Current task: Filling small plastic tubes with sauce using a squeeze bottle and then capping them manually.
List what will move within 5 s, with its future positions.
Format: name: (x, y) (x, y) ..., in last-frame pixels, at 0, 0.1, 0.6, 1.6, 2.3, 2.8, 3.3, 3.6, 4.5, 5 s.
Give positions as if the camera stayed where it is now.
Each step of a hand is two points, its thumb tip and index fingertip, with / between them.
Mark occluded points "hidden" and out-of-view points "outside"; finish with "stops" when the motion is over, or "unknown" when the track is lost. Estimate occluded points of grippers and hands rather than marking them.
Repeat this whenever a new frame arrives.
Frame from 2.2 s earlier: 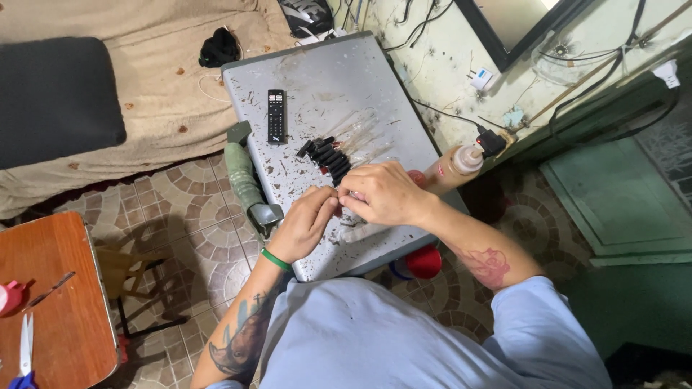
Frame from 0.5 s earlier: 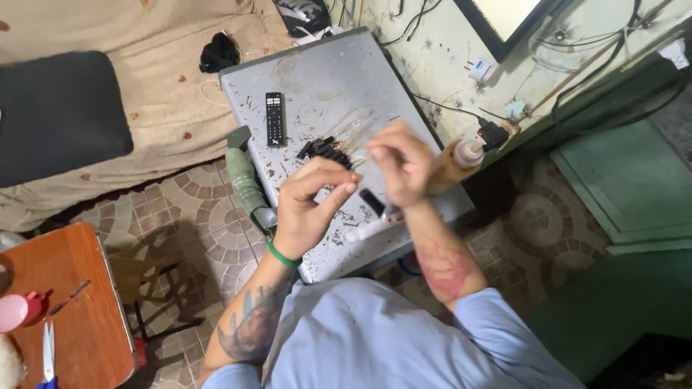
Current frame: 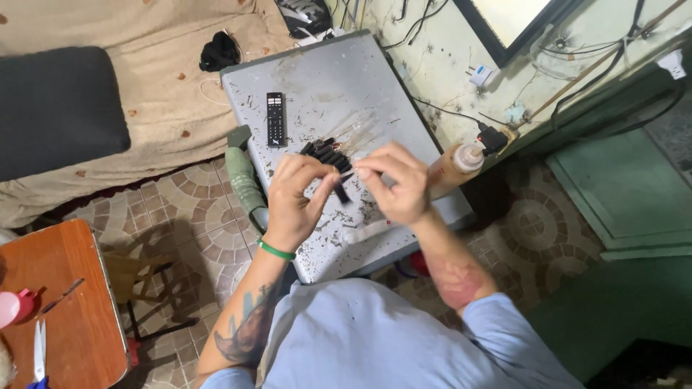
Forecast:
clear plastic tube filled with dark sauce: (342, 193) (347, 200) (335, 186) (332, 220) (336, 200) (336, 201) (329, 217) (333, 225) (322, 223) (322, 250)
left hand: (338, 172)/(337, 172) (342, 180)/(339, 181) (336, 184)/(332, 189) (337, 195)/(335, 193) (333, 190)/(337, 186) (329, 184)/(332, 185) (335, 193)/(333, 192) (347, 203)/(347, 204) (325, 197)/(325, 195) (342, 254)/(338, 255)
right hand: (359, 165)/(352, 168) (357, 162)/(351, 165) (339, 183)/(338, 184) (338, 192)/(346, 196) (338, 190)/(338, 189) (336, 189)/(340, 193) (335, 188)/(337, 194) (346, 190)/(350, 197) (349, 186)/(339, 161) (353, 232)/(358, 246)

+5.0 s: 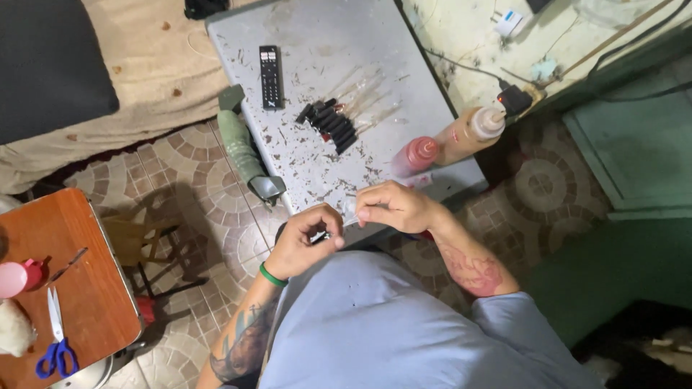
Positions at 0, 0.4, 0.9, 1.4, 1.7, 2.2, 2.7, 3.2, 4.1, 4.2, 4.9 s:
clear plastic tube filled with dark sauce: (321, 233) (337, 206) (334, 181) (314, 173) (318, 91) stops
left hand: (344, 235)/(339, 236) (338, 206)/(343, 211) (333, 176)/(336, 189) (320, 161)/(327, 168) (321, 96)/(323, 86) (332, 119)/(332, 117) (355, 206)/(351, 193) (364, 205)/(357, 190) (355, 203)/(353, 197) (353, 202)/(352, 199) (354, 204)/(347, 206)
right hand: (355, 213)/(361, 227) (357, 190)/(354, 210) (360, 163)/(356, 180) (363, 134)/(359, 151) (365, 205)/(363, 191) (388, 198)/(387, 192) (392, 189)/(384, 180) (416, 204)/(417, 191) (360, 207)/(360, 193) stops

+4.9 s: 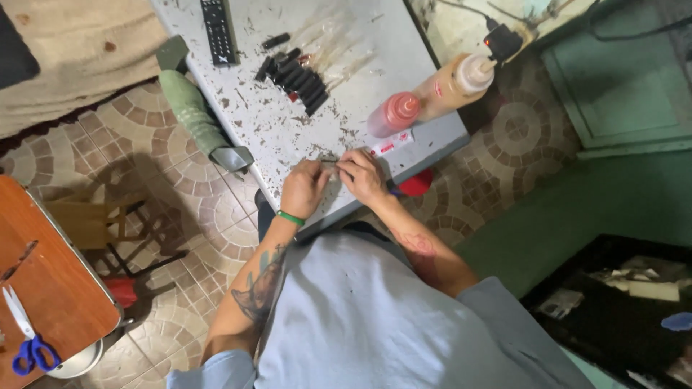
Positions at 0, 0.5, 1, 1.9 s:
empty clear plastic tube: (331, 168) (311, 174) (313, 180) (315, 168)
left hand: (329, 173)/(323, 175) (287, 172)/(286, 177) (313, 178)/(309, 178) (247, 163)/(245, 166)
right hand: (339, 171)/(336, 165) (339, 171)/(338, 165) (316, 182)/(306, 177) (371, 163)/(370, 159)

